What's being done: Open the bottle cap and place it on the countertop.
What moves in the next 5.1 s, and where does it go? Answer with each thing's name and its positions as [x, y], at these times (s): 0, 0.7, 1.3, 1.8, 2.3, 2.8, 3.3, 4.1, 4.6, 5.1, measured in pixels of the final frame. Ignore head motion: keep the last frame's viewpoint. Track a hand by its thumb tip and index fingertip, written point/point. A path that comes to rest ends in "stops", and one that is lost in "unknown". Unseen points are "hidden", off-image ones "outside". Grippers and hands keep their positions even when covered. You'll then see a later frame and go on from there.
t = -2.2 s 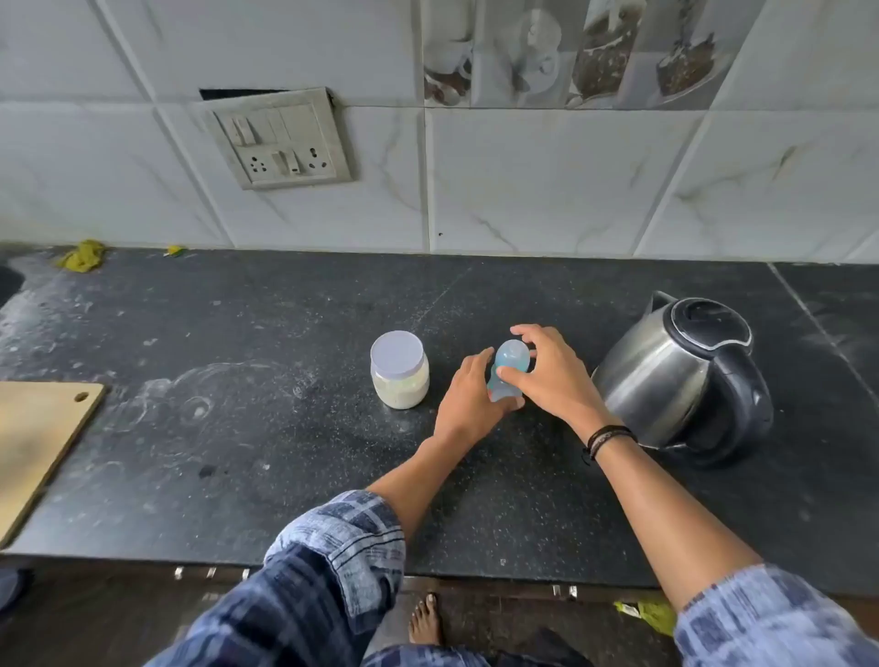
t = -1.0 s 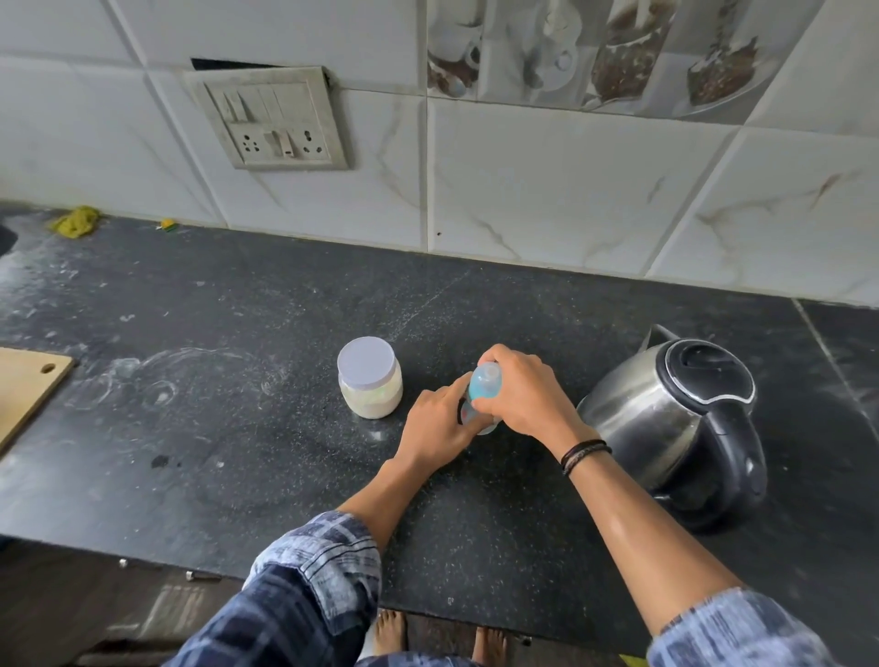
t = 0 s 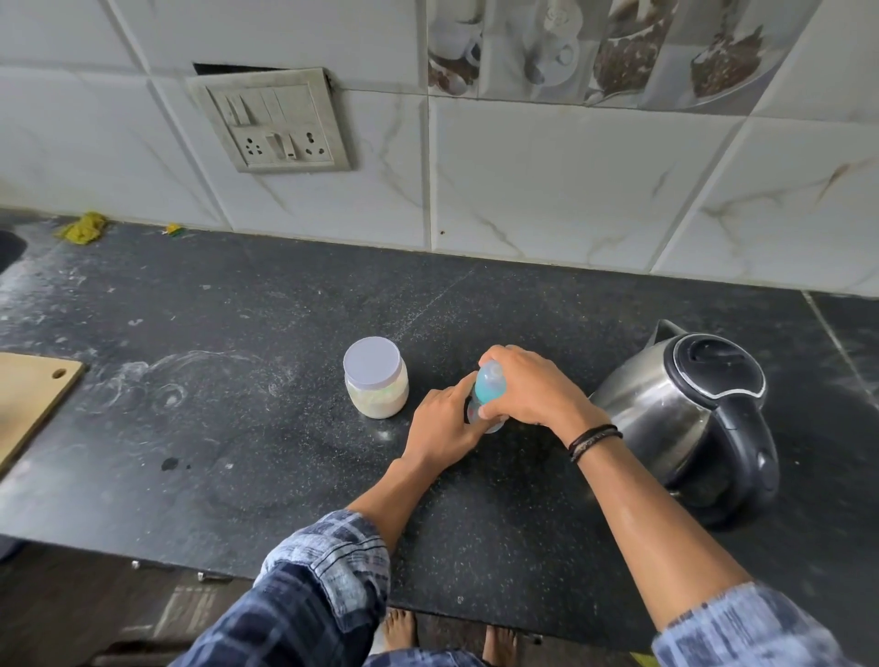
right hand: [483, 408]/[485, 365] [485, 405]/[485, 366] [474, 402]/[476, 356] [478, 397]/[483, 364] [485, 400]/[471, 333] [480, 392]/[477, 344] [486, 402]/[474, 361] [478, 392]/[477, 345] [492, 397]/[481, 358] [490, 401]/[480, 346]

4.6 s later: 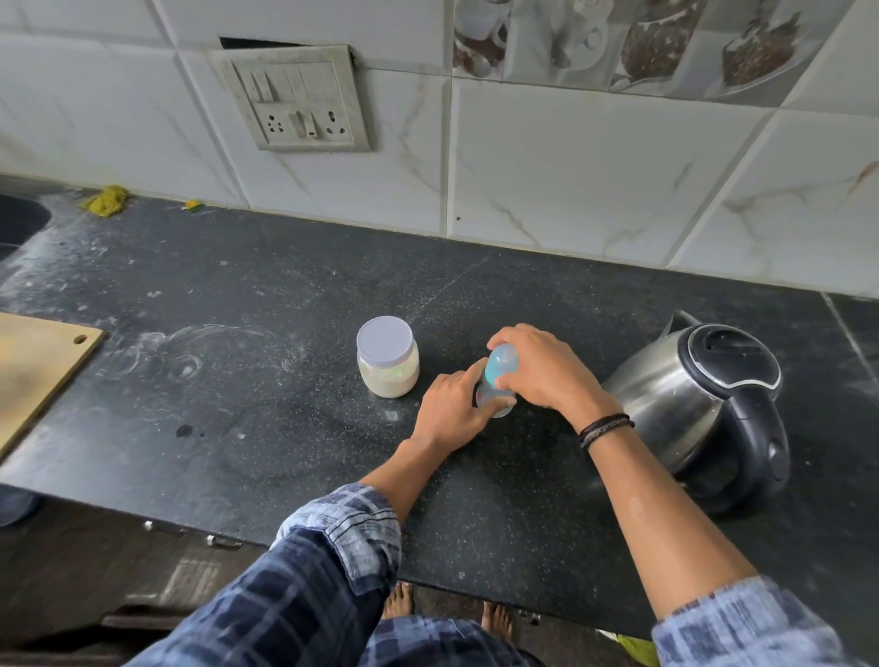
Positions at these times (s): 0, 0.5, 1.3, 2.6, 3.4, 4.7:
translucent baby bottle cap with teal ring: [501, 363] [505, 363] [502, 364] [501, 366] [505, 361] [532, 378]
right hand: [502, 380]/[492, 341] [500, 384]/[492, 330] [500, 384]/[487, 348] [499, 390]/[486, 358] [492, 377]/[495, 347] [537, 391]/[527, 364]

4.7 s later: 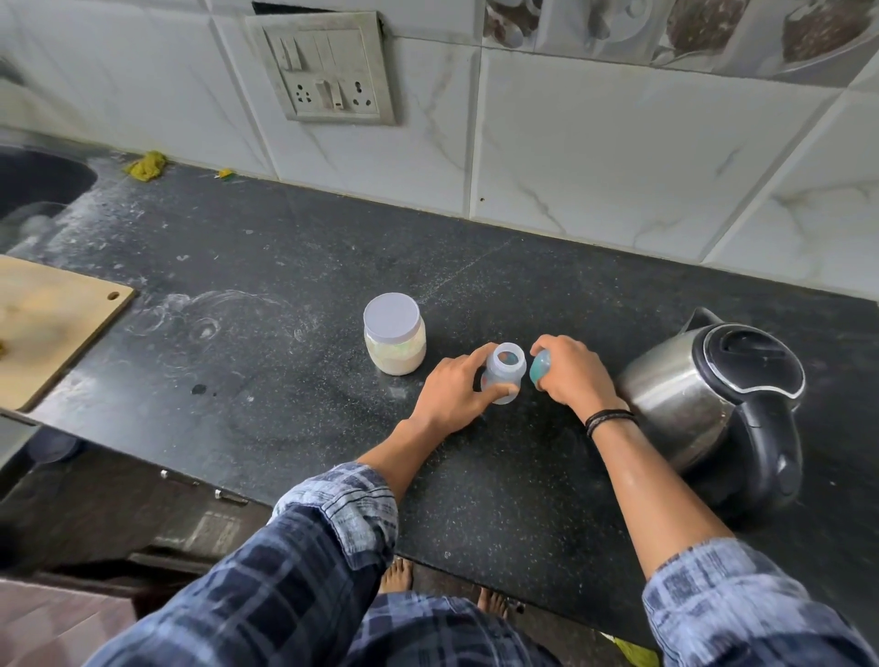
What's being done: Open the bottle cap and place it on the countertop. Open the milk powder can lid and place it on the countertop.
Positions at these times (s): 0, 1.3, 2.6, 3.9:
left hand: [512, 382]/[495, 344] [469, 383]/[451, 355] [411, 351]/[385, 308] [408, 352]/[386, 306]
right hand: [544, 381]/[537, 353] [538, 358]/[524, 324] [369, 332]/[407, 291] [372, 339]/[397, 296]

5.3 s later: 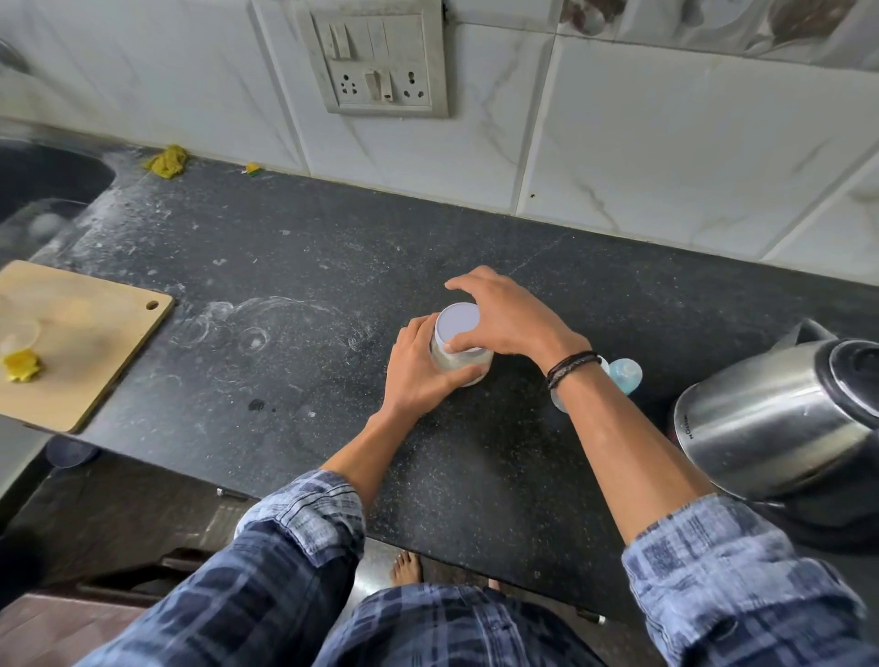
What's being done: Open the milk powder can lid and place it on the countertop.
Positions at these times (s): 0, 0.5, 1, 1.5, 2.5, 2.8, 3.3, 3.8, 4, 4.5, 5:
round lavender jar lid: [459, 325] [457, 330] [459, 324] [457, 327] [456, 325] [457, 327] [458, 323] [456, 324] [457, 323] [457, 317] [503, 322]
right hand: [450, 348]/[448, 281] [458, 355]/[441, 296] [465, 352]/[442, 285] [470, 352]/[441, 292] [452, 346]/[445, 293] [455, 348]/[441, 294] [455, 343]/[438, 285] [450, 346]/[445, 291] [444, 346]/[445, 283] [448, 335]/[442, 283] [486, 320]/[506, 275]

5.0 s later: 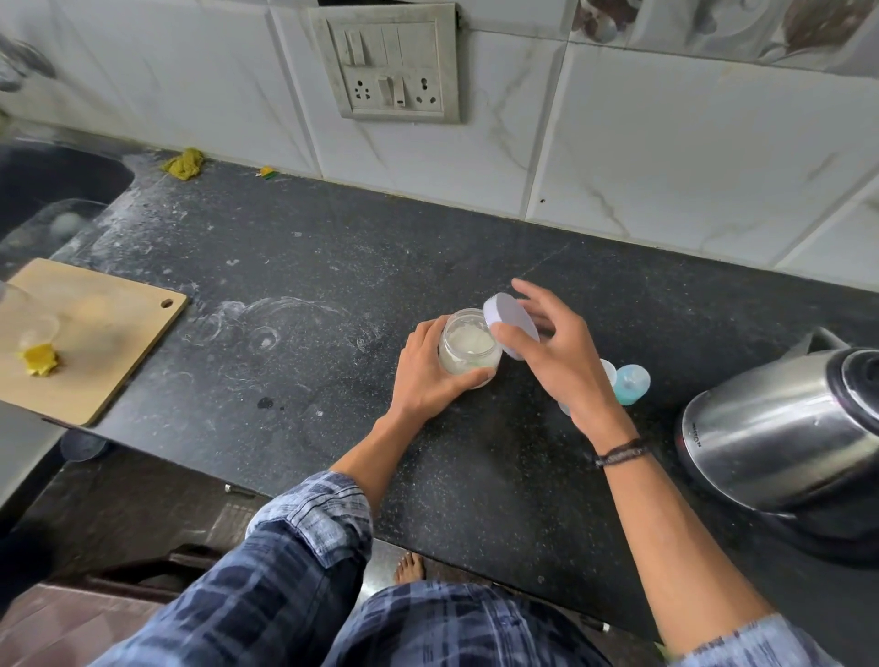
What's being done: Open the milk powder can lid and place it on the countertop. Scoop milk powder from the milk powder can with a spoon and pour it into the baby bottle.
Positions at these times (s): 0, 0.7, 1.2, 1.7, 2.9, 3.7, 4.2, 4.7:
round lavender jar lid: [511, 325] [508, 427] [503, 434] stops
right hand: [494, 323]/[514, 278] [487, 451]/[524, 412] [490, 457]/[518, 417] [471, 339]/[481, 345] [467, 343]/[470, 340] [483, 337]/[473, 334] [474, 323]/[464, 318] [478, 323]/[466, 324]

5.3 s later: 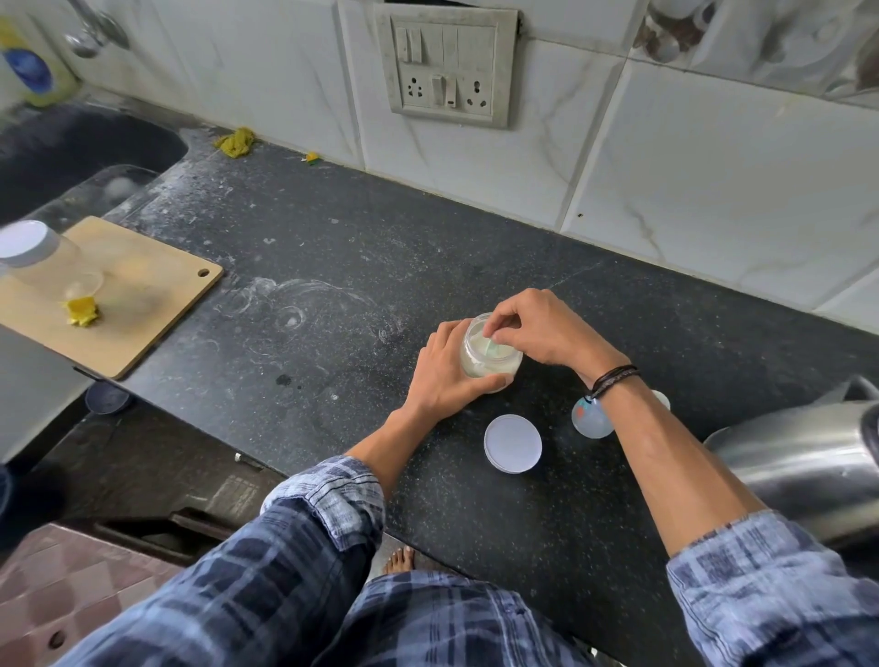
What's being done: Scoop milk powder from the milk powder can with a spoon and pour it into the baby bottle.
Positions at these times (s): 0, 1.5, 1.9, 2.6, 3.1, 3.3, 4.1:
right hand: [498, 334]/[484, 336] [509, 329]/[503, 323] [514, 331]/[506, 324] [525, 347]/[520, 334] [519, 332]/[511, 327] [498, 337]/[487, 334] [521, 332]/[522, 323]

